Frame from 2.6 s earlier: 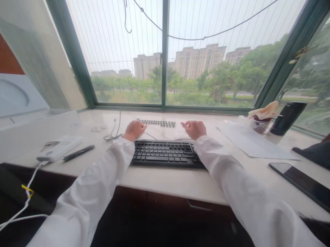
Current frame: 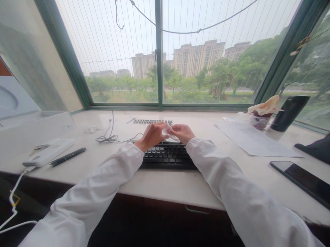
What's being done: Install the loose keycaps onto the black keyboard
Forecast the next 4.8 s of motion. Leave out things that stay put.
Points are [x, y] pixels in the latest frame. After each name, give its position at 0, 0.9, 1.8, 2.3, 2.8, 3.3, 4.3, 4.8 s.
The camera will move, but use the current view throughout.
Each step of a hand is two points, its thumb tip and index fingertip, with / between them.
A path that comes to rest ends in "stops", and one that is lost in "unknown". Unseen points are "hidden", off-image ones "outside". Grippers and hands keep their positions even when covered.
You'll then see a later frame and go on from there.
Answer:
white tissue wipe: [168, 133] [174, 136] [182, 127] [180, 134] hidden hidden hidden hidden
small black keycap: hidden [170, 126] [167, 125] [166, 142] [167, 144] stops
left hand: [170, 134]/[168, 131] [170, 129]/[170, 127] [166, 128]/[167, 126] [165, 143]/[167, 141] [166, 148]/[166, 146] stops
right hand: [167, 131]/[168, 131] [170, 126]/[167, 129] [184, 118]/[185, 120] [181, 126]/[182, 126] [169, 139]/[170, 143] [168, 140]/[169, 143] [167, 147]/[168, 147] [167, 147]/[168, 147]

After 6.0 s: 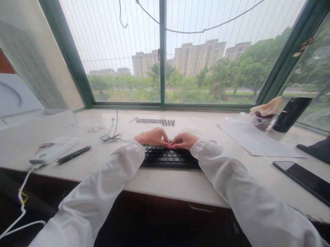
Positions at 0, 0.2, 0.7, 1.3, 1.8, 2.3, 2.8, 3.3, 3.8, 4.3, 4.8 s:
left hand: [171, 148]/[169, 147] [171, 149]/[169, 147] [171, 149]/[169, 147] [171, 150]/[168, 147] [171, 150]/[167, 147] [170, 150]/[164, 146] [170, 150]/[166, 146] [158, 133]/[154, 132] [161, 127]/[158, 127] [164, 124]/[163, 123] [163, 125]/[162, 124]
right hand: [171, 148]/[172, 148] [171, 149]/[171, 147] [171, 148]/[172, 148] [171, 149]/[172, 148] [171, 149]/[172, 148] [172, 149]/[173, 147] [171, 148]/[172, 147] [195, 129]/[196, 129] [188, 135]/[191, 135] [186, 134]/[190, 136] [189, 137]/[190, 136]

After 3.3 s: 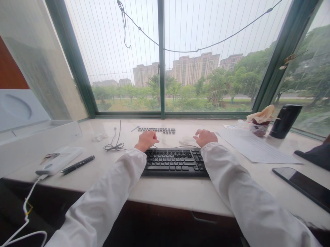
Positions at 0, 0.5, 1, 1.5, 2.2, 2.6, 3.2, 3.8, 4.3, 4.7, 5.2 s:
white tissue wipe: [188, 141] [188, 141] [188, 141] [187, 140] [182, 137] [177, 136] [177, 140] [178, 138] [178, 135] [179, 132] [177, 135]
left hand: [159, 141]/[155, 140] [162, 134]/[159, 134] [165, 132]/[163, 130] [164, 132]/[163, 131] [178, 138]/[176, 137] [175, 140]/[173, 139] [175, 141]/[176, 140] [180, 135]/[179, 132] [178, 135]/[177, 132] [179, 132]/[177, 130] [180, 134]/[180, 135]
right hand: [195, 136]/[196, 136] [189, 142]/[191, 142] [186, 142]/[190, 143] [189, 144]/[190, 143] [179, 132]/[179, 136] [174, 138]/[175, 138] [175, 139]/[175, 142] [178, 134]/[175, 134] [179, 131]/[177, 134] [179, 132]/[177, 130] [179, 133]/[178, 132]

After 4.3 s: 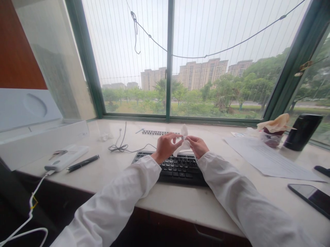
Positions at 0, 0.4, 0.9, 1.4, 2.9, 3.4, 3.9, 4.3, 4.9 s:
white tissue wipe: [184, 141] [185, 137] [183, 141] [184, 141] hidden hidden [186, 147] stops
small black keycap: [182, 138] [183, 136] [182, 139] [184, 139] [179, 151] [180, 154] [180, 159] stops
left hand: [183, 141]/[182, 138] [184, 138]/[182, 136] [185, 140]/[185, 141] [183, 140]/[183, 141] [178, 152]/[179, 152] [182, 156]/[179, 156] [180, 161]/[178, 161] stops
right hand: [184, 137]/[182, 139] [185, 138]/[182, 135] [185, 139]/[183, 138] [186, 138]/[183, 138] [179, 151]/[182, 153] [180, 155]/[184, 159] [182, 163]/[180, 161] stops

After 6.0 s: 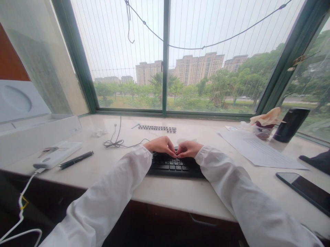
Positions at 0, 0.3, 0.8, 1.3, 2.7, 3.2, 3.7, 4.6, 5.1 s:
left hand: [177, 157]/[174, 154] [176, 155]/[173, 154] [177, 155]/[174, 153] [176, 156]/[174, 154] [164, 136]/[158, 138] [148, 130]/[147, 126] [150, 132]/[146, 128] [169, 131]/[167, 128] [170, 129]/[168, 127]
right hand: [177, 159]/[179, 155] [177, 158]/[178, 155] [176, 157]/[178, 155] [176, 156]/[179, 154] [194, 138]/[198, 139] [194, 135]/[198, 138] [191, 135]/[195, 136] [188, 137]/[191, 137] [187, 136]/[188, 137]

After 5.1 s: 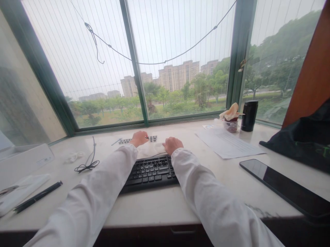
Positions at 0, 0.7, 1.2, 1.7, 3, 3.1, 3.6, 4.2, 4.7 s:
small black keycap: [147, 138] hidden hidden [152, 146] [150, 142] [148, 140] [147, 145] [148, 150] [155, 157]
left hand: [149, 140]/[148, 138] [153, 150]/[152, 147] [153, 154]/[153, 152] [152, 149]/[152, 145] [150, 144]/[150, 141] [149, 143]/[148, 140] [148, 149]/[148, 147] [148, 152]/[148, 151] [154, 159]/[154, 157]
right hand: [163, 144]/[166, 145] [151, 148]/[155, 151] [151, 153]/[159, 155] [152, 146]/[153, 150] [157, 139]/[159, 141] [161, 137]/[164, 140] [170, 138]/[171, 139] [169, 140]/[172, 141] [168, 140]/[173, 140]

